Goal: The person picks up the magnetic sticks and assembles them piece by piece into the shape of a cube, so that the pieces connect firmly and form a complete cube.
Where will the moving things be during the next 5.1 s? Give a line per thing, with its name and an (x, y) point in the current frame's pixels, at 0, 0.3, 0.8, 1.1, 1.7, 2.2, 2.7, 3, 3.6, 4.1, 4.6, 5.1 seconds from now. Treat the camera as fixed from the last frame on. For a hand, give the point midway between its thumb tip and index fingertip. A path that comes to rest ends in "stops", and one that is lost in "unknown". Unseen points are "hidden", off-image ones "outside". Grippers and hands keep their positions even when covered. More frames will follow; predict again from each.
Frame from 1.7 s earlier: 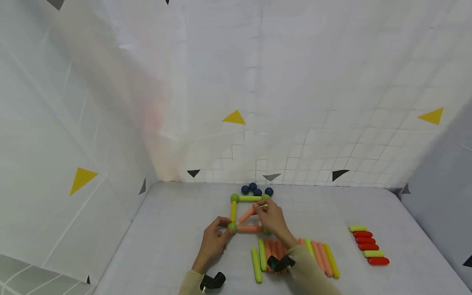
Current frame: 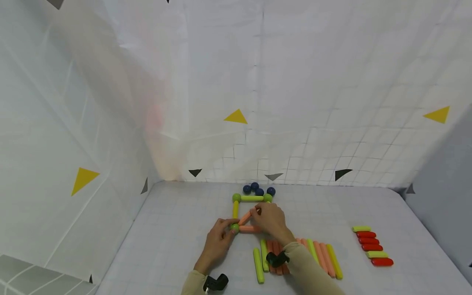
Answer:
short lime-green magnetic stick: (361, 229) (361, 229) (360, 229) (359, 229) (358, 230) (333, 218) (309, 206) (290, 202) (264, 204) (262, 206) (263, 201) (265, 200)
right hand: (258, 210) (273, 204) (331, 205) (354, 217) (360, 227) (349, 214) (310, 207) (292, 203) (267, 206) (265, 208) (266, 199) (267, 203)

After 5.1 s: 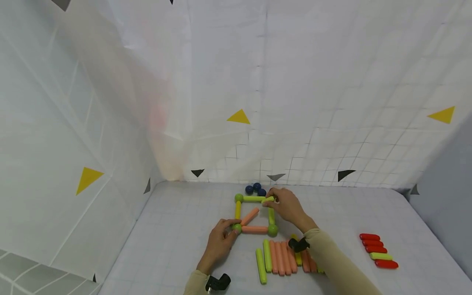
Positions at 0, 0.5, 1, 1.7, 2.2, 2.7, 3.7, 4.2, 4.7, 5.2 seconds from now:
long lime-green magnetic stick: (261, 266) (261, 266) (261, 266) (261, 266) (261, 266) (261, 266) (258, 265) (261, 253) (251, 219) (241, 217)
right hand: (270, 203) (270, 201) (269, 205) (266, 206) (272, 198) (277, 201) (262, 260) (261, 244) (255, 217) (246, 215)

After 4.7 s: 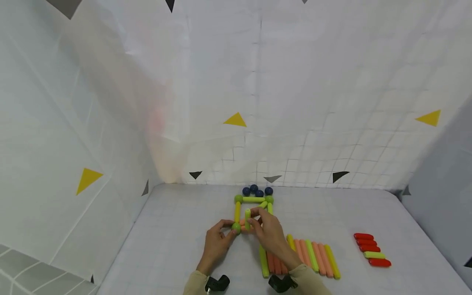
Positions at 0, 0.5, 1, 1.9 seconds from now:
long lime-green magnetic stick: (248, 220) (238, 217) stops
right hand: (252, 217) (243, 215) (243, 216) (267, 189)

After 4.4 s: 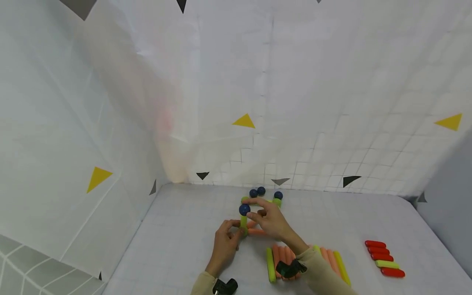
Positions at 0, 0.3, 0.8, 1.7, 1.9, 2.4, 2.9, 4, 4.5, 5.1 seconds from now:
long lime-green magnetic stick: (271, 265) (271, 265) (271, 265) (271, 267) (271, 266) (271, 273) (271, 268) (271, 209) (268, 209) (266, 210)
left hand: (249, 226) (249, 226) (249, 227) (251, 206) (257, 205) (258, 207) (257, 207) (259, 209) (263, 211) (263, 209)
right hand: (250, 208) (250, 208) (264, 236) (264, 261) (269, 264) (271, 270) (278, 263) (279, 209) stops

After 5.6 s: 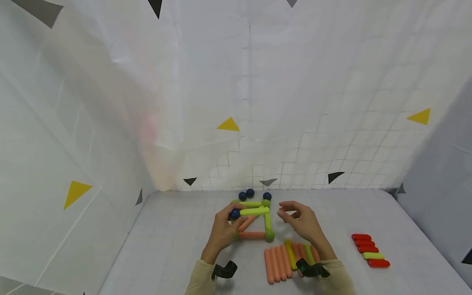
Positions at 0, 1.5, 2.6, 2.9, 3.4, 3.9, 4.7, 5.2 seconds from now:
dark blue magnetic ball: (267, 196) (272, 199) (271, 207) stops
long pink magnetic stick: (269, 266) (269, 266) (269, 266) (269, 266) (269, 266) (267, 267) (267, 233) (268, 225)
right hand: (284, 209) (275, 199) (274, 208) (275, 210) (275, 213) (269, 258) (270, 227) (275, 221)

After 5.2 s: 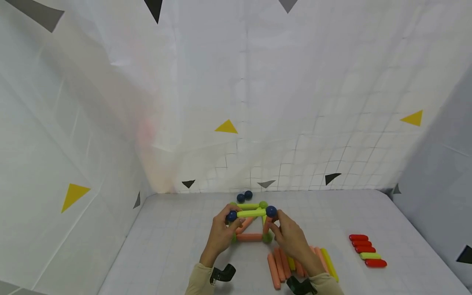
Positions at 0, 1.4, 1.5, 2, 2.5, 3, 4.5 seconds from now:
short red magnetic stick: (358, 238) (358, 238) (358, 238) (358, 238) (357, 236) (357, 236) (287, 214)
left hand: (249, 215) (239, 214) stops
right hand: (274, 222) (272, 230) (272, 231) (301, 223) (358, 237) (359, 239) (291, 216)

